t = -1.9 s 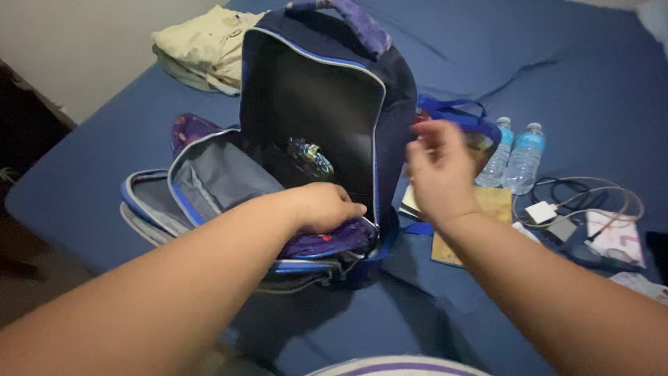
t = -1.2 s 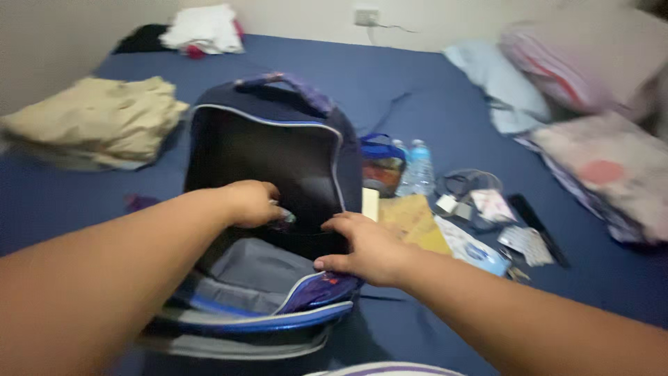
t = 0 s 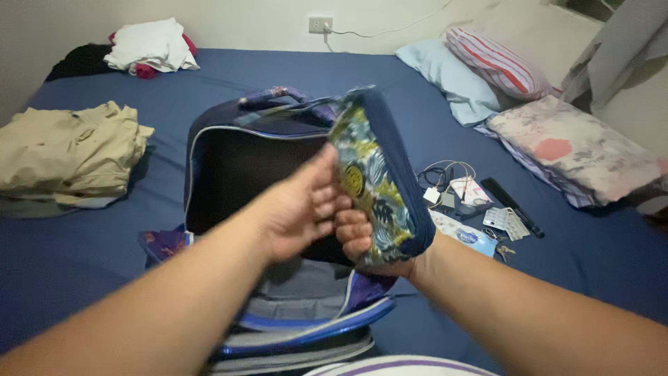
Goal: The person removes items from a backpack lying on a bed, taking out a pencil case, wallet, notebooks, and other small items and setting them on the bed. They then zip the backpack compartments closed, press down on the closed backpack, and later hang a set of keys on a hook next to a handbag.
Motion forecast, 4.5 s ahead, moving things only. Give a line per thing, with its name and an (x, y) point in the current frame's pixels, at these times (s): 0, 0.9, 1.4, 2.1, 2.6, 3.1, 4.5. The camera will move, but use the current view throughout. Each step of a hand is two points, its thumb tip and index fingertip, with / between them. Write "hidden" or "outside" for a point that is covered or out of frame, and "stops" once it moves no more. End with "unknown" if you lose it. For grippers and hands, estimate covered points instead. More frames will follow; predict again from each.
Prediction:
leaf-patterned pencil case: (378, 180) (319, 225) (314, 221) (324, 206) (351, 208) (357, 220) (310, 232)
left hand: (325, 149)/(354, 171) (315, 170)/(308, 173) (302, 150)/(302, 140) (216, 154)/(255, 159) (317, 181)/(314, 188) (330, 211)/(331, 202) (244, 221)/(262, 205)
right hand: (367, 177)/(354, 203) (339, 139)/(319, 141) (298, 126)/(299, 131) (377, 215)/(367, 209) (370, 217)/(344, 190) (354, 212)/(349, 193) (366, 247)/(332, 198)

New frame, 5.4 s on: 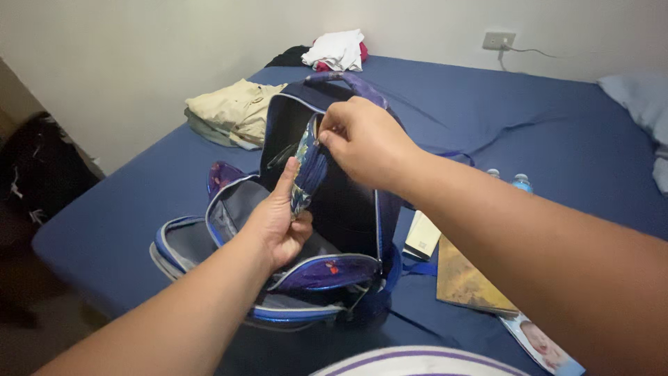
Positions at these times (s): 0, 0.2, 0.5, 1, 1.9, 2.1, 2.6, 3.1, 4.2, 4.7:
leaf-patterned pencil case: (308, 167) (309, 170) (311, 188) (317, 191) (327, 207) (327, 201) (305, 196) (307, 194) (305, 196) (309, 193)
left hand: (290, 161)/(302, 187) (293, 161)/(304, 190) (288, 158)/(321, 194) (324, 187)/(330, 185) (341, 200)/(330, 175) (335, 210)/(324, 171) (282, 151)/(327, 171) (297, 162)/(314, 173) (260, 167)/(290, 166) (266, 169)/(287, 172)
right hand: (322, 137)/(327, 133) (322, 135)/(327, 134) (310, 158)/(313, 153) (312, 165)/(318, 160) (325, 123)/(332, 118) (328, 114)/(331, 119) (302, 156)/(305, 148) (324, 139)/(318, 146) (341, 214)/(339, 210) (346, 195)/(354, 182)

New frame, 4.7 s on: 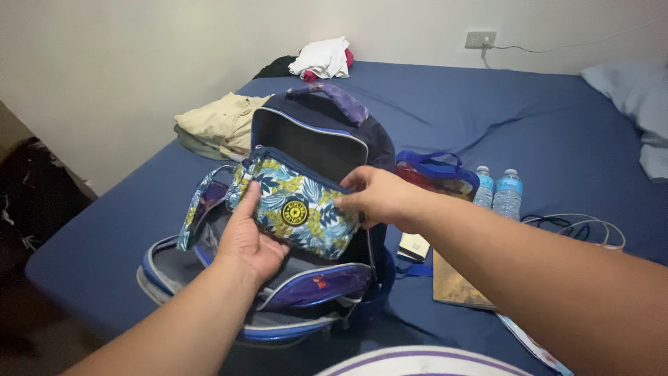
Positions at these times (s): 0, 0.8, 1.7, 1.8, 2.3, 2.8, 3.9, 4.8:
navy and purple backpack: (287, 214) (287, 214) (287, 214) (287, 214) (287, 214) (287, 214) (301, 208) (299, 207)
leaf-patterned pencil case: (299, 204) (326, 182) (356, 206) (355, 207) (348, 188) (493, 160) (494, 254) (456, 262)
left hand: (254, 183)/(275, 184) (310, 200)/(318, 205) (329, 206)/(343, 221) (333, 212)/(348, 226) (301, 178)/(328, 192) (332, 207)/(343, 220) (366, 289)/(361, 270) (366, 289)/(367, 272)
right hand: (335, 204)/(343, 190) (383, 159)/(384, 153) (400, 156)/(385, 173) (401, 154)/(383, 171) (386, 143)/(386, 152) (507, 179)/(470, 179) (516, 284)/(498, 283) (473, 261)/(462, 265)

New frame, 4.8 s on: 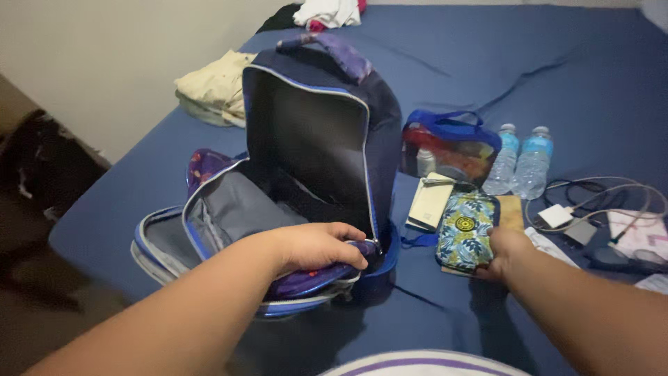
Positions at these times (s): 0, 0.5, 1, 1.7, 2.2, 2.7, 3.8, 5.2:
navy and purple backpack: (292, 180) (287, 186) (283, 192) (263, 195) (255, 194) (276, 191) (286, 179) (265, 200)
leaf-patterned pencil case: (468, 232) (468, 235) (461, 242) (448, 248) (393, 275) stops
left hand: (363, 266)/(368, 246) (361, 269)/(364, 251) (367, 270)/(358, 251) (333, 277)/(327, 243) (316, 281)/(298, 266) (305, 293)/(303, 272) (282, 247)/(277, 252) (172, 155)/(246, 160)
right hand: (488, 230)/(475, 233) (496, 221)/(493, 228) (492, 221)/(506, 238) (465, 230)/(466, 237) (459, 172)/(448, 184) (352, 177)/(356, 159) (346, 215)/(350, 202) (322, 105)/(308, 116)

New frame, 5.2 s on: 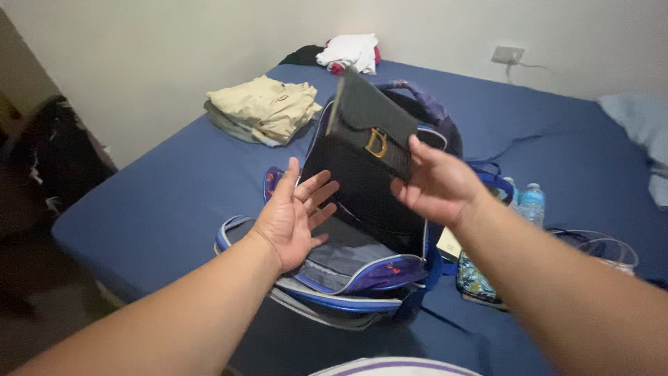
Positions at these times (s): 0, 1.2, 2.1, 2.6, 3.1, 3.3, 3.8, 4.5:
black wallet with gold clasp: (371, 125) (343, 193) (346, 187) (347, 198) (323, 183) (329, 175) (340, 182) (323, 196)
left hand: (291, 161)/(330, 175) (295, 184)/(312, 188) (297, 180)/(320, 176) (298, 154)/(350, 173) (304, 155)/(327, 174) (309, 171)/(321, 176) (312, 190)/(329, 183) (282, 180)/(307, 172)
right hand: (414, 139)/(398, 146) (404, 160)/(384, 167) (414, 183)/(401, 191) (340, 149)/(322, 183) (314, 167)/(312, 156) (334, 155)/(322, 149) (365, 162)/(339, 160) (317, 188)/(333, 160)

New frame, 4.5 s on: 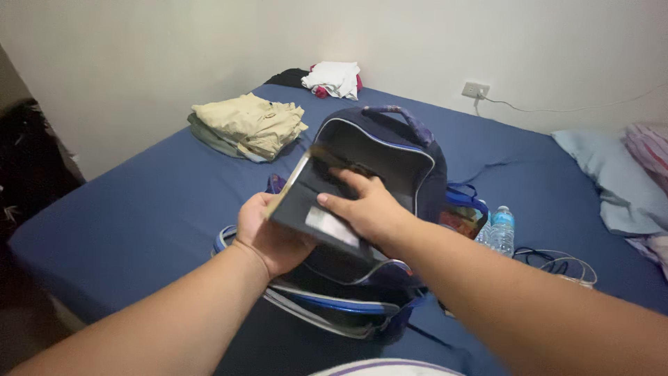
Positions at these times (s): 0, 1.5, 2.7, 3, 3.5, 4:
black wallet with gold clasp: (324, 207) (330, 209) (322, 208) (320, 205) (322, 184) (335, 193)
left hand: (284, 190)/(311, 182) (318, 193)/(333, 201) (312, 188)/(331, 198) (309, 182)/(330, 189) (285, 173)/(325, 192) (329, 188)/(335, 186)
right hand: (319, 199)/(332, 173) (350, 198)/(349, 182) (342, 210)/(344, 181) (342, 207)/(338, 181) (316, 242)/(301, 208) (364, 206)/(354, 210)

